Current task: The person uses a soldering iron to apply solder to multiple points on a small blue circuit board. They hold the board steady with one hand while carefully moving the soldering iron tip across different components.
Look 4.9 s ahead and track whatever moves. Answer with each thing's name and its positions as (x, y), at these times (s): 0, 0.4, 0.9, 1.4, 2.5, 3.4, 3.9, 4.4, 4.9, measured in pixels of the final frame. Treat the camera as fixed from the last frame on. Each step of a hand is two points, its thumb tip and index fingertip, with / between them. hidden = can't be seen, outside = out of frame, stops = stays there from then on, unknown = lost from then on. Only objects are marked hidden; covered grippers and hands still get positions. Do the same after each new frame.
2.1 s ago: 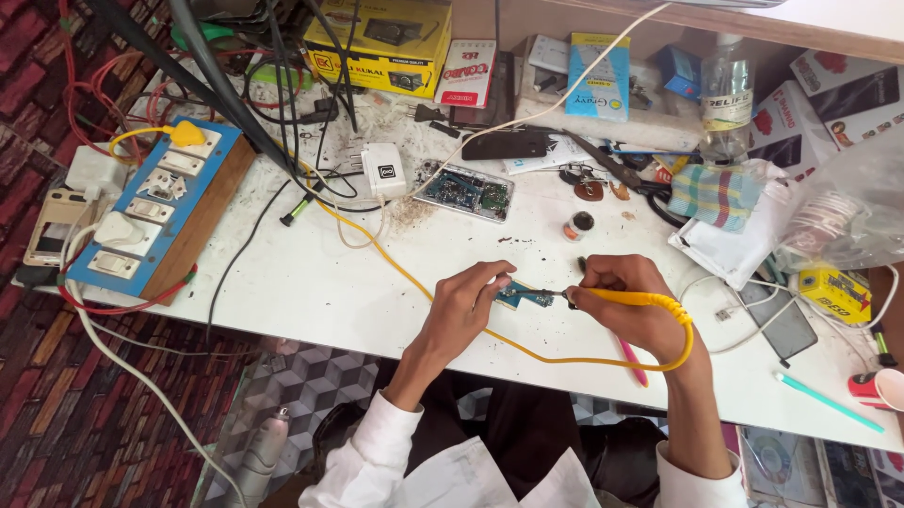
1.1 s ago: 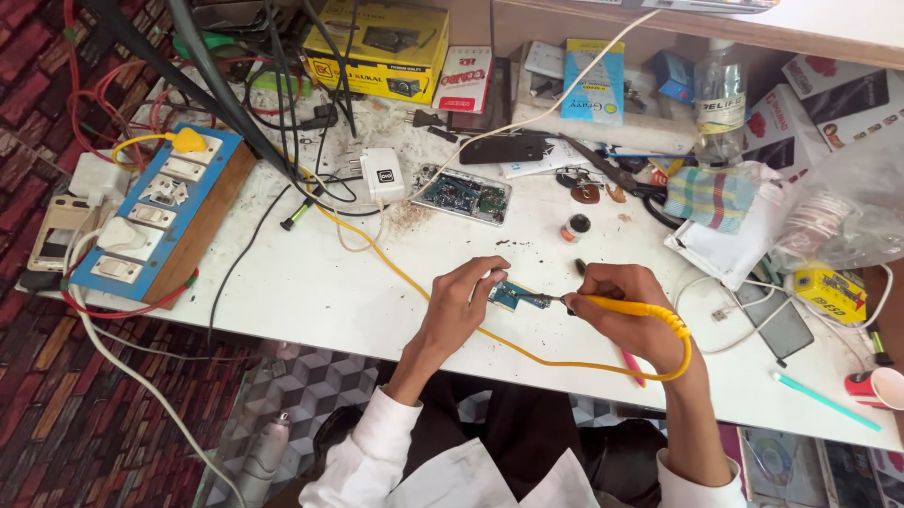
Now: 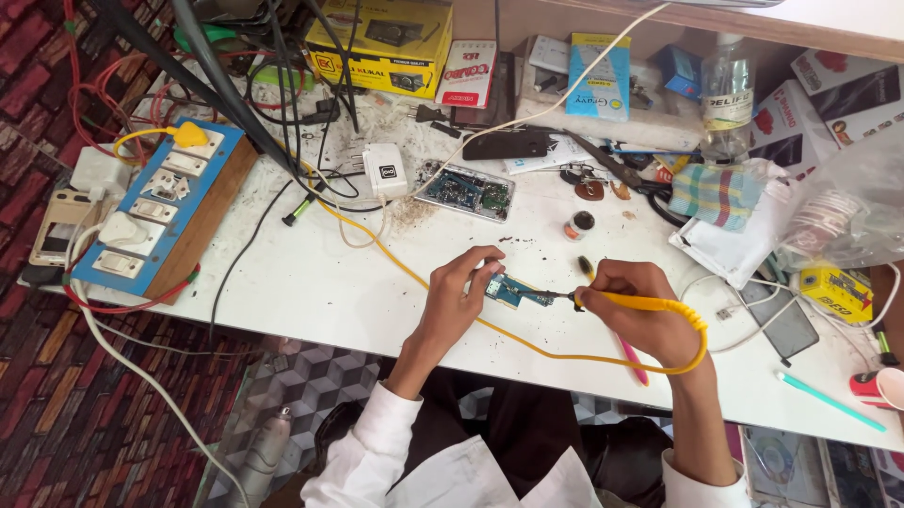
yellow soldering iron: (621, 301) (626, 302) (642, 322) (630, 326) (616, 329) (614, 340) (608, 339) stops
right hand: (583, 297)/(599, 308) (589, 297)/(606, 310) (613, 304)/(620, 321) (600, 308)/(610, 330) (585, 311)/(600, 329) (586, 317)/(602, 336) (581, 317)/(596, 334) (577, 319)/(594, 338) (579, 313)/(594, 330)

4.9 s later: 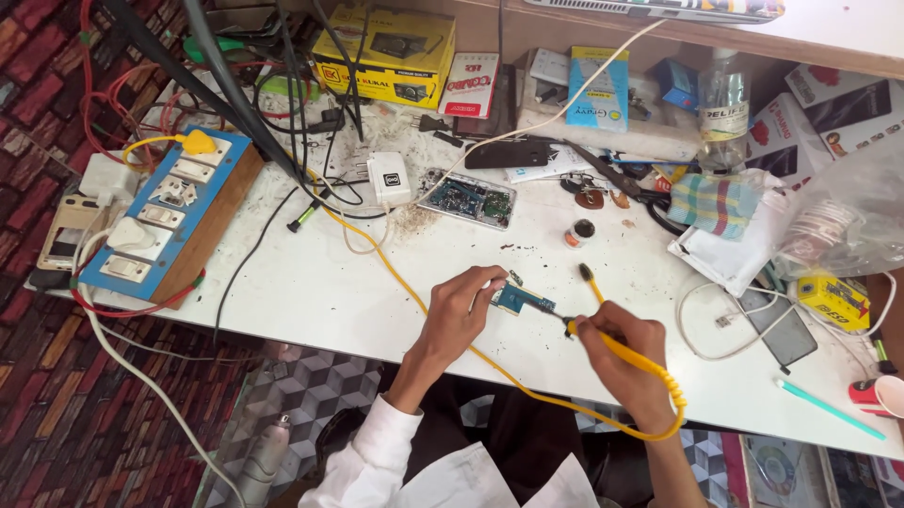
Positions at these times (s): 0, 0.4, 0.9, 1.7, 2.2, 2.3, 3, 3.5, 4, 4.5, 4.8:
yellow soldering iron: (606, 340) (603, 318) (623, 338) (615, 347) (608, 342) (606, 341) (622, 336) (624, 338) stops
left hand: (498, 283)/(502, 272) (496, 282)/(499, 272) (496, 282)/(500, 272) (496, 292)/(499, 281) (496, 307)/(500, 296) (497, 311)/(502, 300) (502, 316)/(506, 304) (503, 311)/(506, 301) (499, 309)/(504, 296) (493, 299)/(500, 288) (495, 297)/(499, 286)
right hand: (580, 318)/(596, 335) (581, 298)/(593, 314) (595, 317)/(605, 333) (590, 326)/(602, 344) (581, 323)/(597, 341) (579, 322)/(596, 339) (590, 313)/(605, 331) (594, 315)/(608, 332) (596, 314)/(608, 333) stops

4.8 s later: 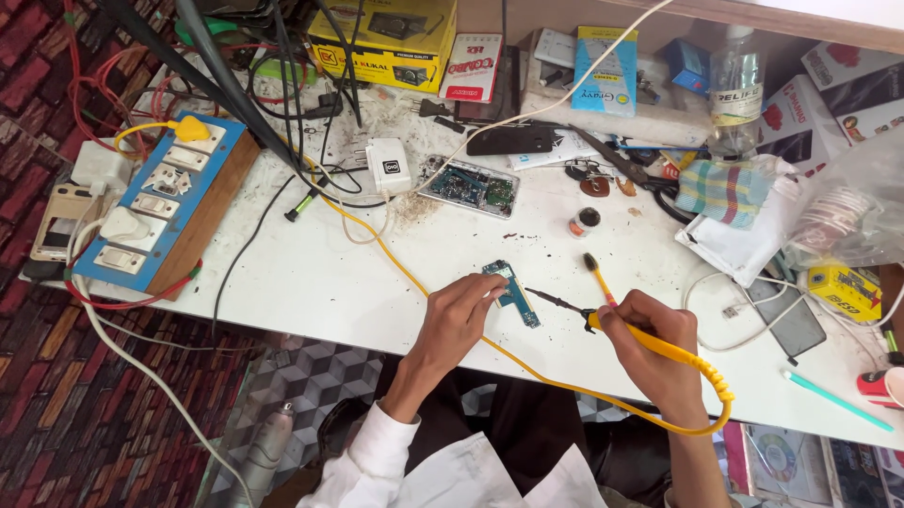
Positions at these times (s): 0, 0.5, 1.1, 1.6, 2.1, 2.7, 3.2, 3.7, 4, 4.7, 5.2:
yellow soldering iron: (634, 333) (635, 335) (636, 335) (629, 336) (614, 331) (609, 318) (605, 312) (601, 309) (600, 307) (597, 300) (602, 297)
right hand: (605, 309)/(618, 329) (607, 310)/(619, 330) (607, 310)/(620, 330) (599, 312)/(612, 331) (581, 311)/(598, 330) (573, 302)/(593, 319) (568, 298)/(586, 313) (558, 304)/(581, 315) (556, 304)/(579, 316) (553, 299)/(577, 308) (565, 289)/(582, 302)

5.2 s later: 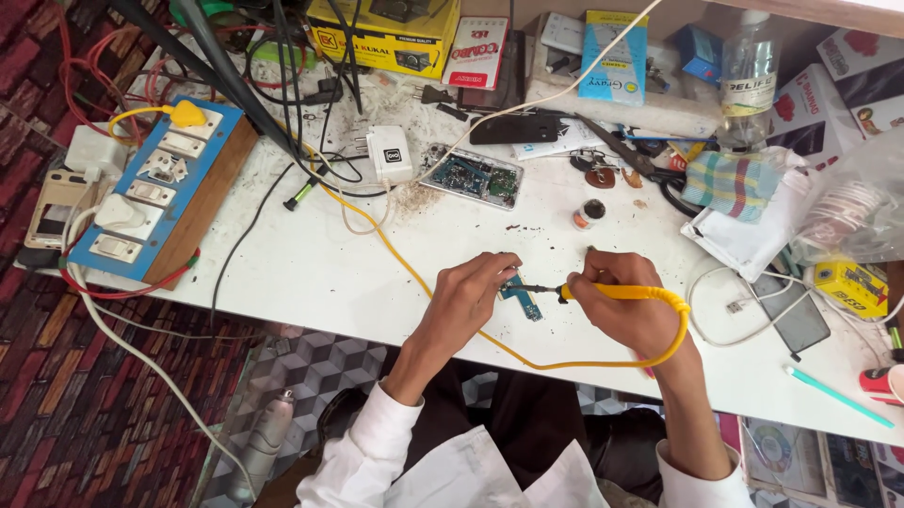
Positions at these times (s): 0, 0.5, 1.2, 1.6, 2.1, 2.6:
yellow soldering iron: (610, 291) (610, 297) (629, 305) (628, 304) (626, 300) (617, 297)
right hand: (572, 282)/(589, 295) (571, 287)/(591, 299) (594, 291)/(609, 310) (593, 289)/(608, 308) (590, 288)/(604, 306) (574, 295)/(591, 304)

